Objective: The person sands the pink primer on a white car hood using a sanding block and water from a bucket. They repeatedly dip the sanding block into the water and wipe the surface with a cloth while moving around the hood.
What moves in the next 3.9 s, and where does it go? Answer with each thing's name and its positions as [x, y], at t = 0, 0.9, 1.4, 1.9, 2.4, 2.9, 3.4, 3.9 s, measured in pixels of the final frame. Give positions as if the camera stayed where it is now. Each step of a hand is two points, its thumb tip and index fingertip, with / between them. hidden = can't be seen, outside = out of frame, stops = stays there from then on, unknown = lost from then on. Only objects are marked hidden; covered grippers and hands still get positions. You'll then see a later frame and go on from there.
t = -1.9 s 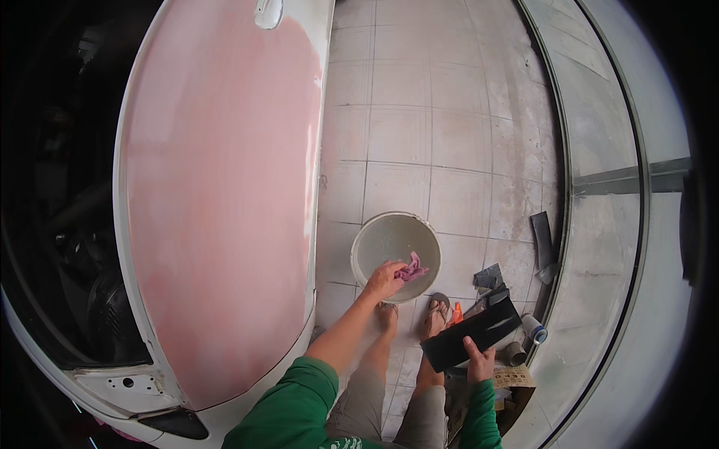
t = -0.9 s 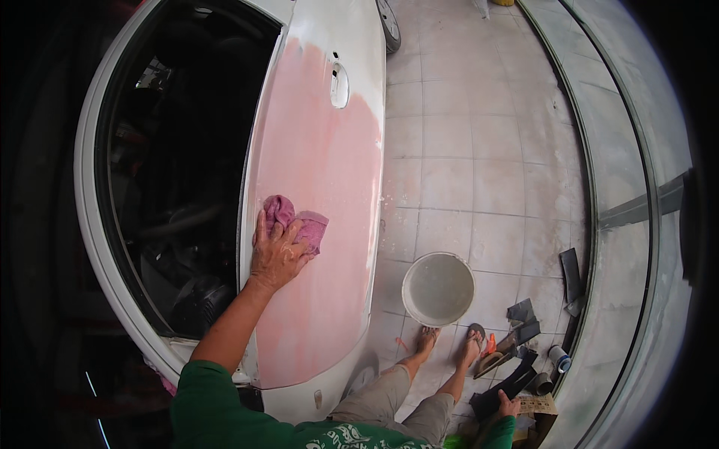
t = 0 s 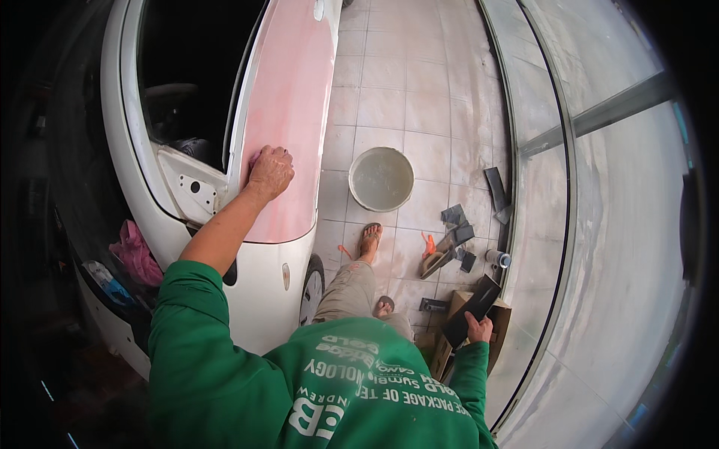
pink cloth: [256, 161] [236, 395] [217, 394] [214, 385] [213, 383] [211, 383] [208, 385] [201, 381]
black sanding block: [471, 311] [439, 364] [390, 396] [345, 410] [341, 412] [297, 413] [277, 408] [270, 405]
left hand: [287, 170]/[282, 171] [238, 401]/[241, 395] [232, 404]/[209, 396] [227, 396]/[214, 389] [225, 390]/[209, 386] [218, 389]/[204, 384] [208, 392]/[197, 386] [192, 380]/[197, 378]
right hand: [468, 315]/[475, 321] [436, 367]/[446, 364] [395, 399]/[400, 393] [344, 411]/[344, 407] [339, 414]/[342, 413] [296, 414]/[299, 414] [276, 409]/[277, 405] [270, 406]/[271, 403]

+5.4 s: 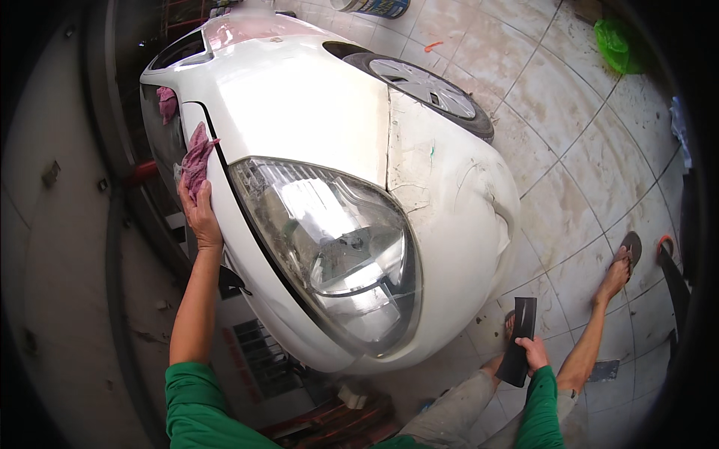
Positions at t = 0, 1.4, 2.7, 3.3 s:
black sanding block: [518, 341] [527, 345] [524, 338] [549, 324]
right hand: [519, 340]/[516, 336] [532, 329]/[522, 328] [532, 314]/[517, 329] [551, 302]/[553, 289]

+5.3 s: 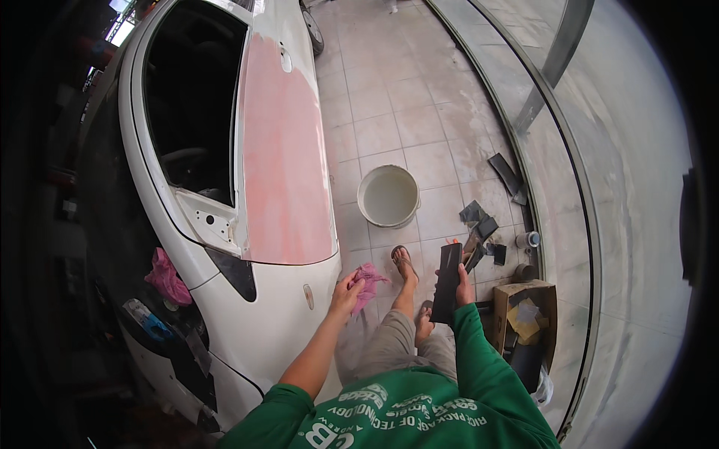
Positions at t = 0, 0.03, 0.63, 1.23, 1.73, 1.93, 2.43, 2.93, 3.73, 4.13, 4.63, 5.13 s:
pink cloth: [366, 285] [367, 280] [361, 222] [368, 191] [381, 186] stops
black sanding block: [447, 283] [447, 281] [414, 230] [387, 186] [362, 230] [368, 247] [372, 213] [362, 175] [354, 169] [286, 108] [273, 85] [274, 84]
plastic water bucket: [389, 196] [389, 196] [389, 196] [389, 196] [389, 196] [389, 205] [385, 190] [377, 180] [383, 165] stops
left hand: [362, 281]/[360, 272] [363, 276]/[361, 267] [385, 218]/[384, 218] [366, 167]/[385, 175] [349, 223]/[351, 229] [351, 246]/[359, 247] [356, 218]/[369, 208] [368, 170]/[360, 181] [371, 164]/[358, 158] [299, 107]/[293, 93] [285, 87]/[279, 74] [285, 84]/[279, 71]
right hand: [464, 262]/[442, 269] [463, 261]/[442, 269] [430, 217]/[417, 224] [394, 173]/[391, 174] [413, 186]/[425, 185] [403, 182]/[407, 178] [372, 161]/[375, 161] [368, 150]/[369, 150] [375, 139]/[376, 138] stops

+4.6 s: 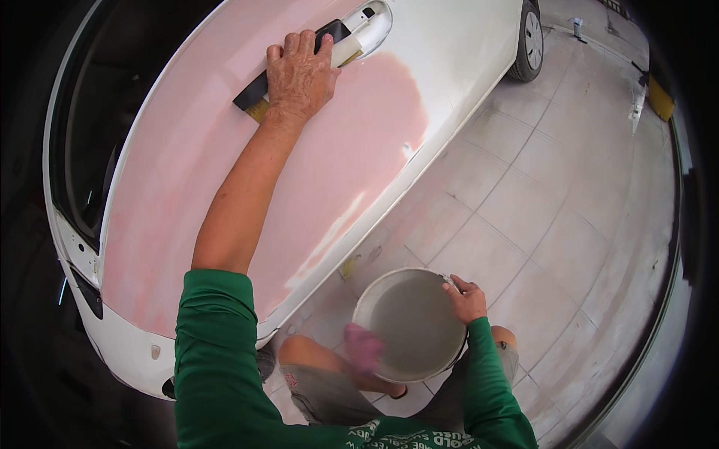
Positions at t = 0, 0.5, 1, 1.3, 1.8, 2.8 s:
black sanding block: [298, 70] [303, 68] [285, 69] [277, 75] [400, 331] [278, 164]
plastic water bucket: [410, 324] [409, 325] [411, 325] [409, 325] [419, 324] [425, 297]
left hand: [331, 83]/[325, 50] [338, 77]/[332, 44] [318, 79]/[311, 44] [308, 83]/[306, 47] [421, 314]/[420, 317] [302, 168]/[306, 136]
right hand: [444, 286]/[453, 277] [443, 287]/[452, 277] [444, 286]/[453, 277] [444, 286]/[453, 277] [456, 329]/[475, 312] [455, 256]/[455, 245]

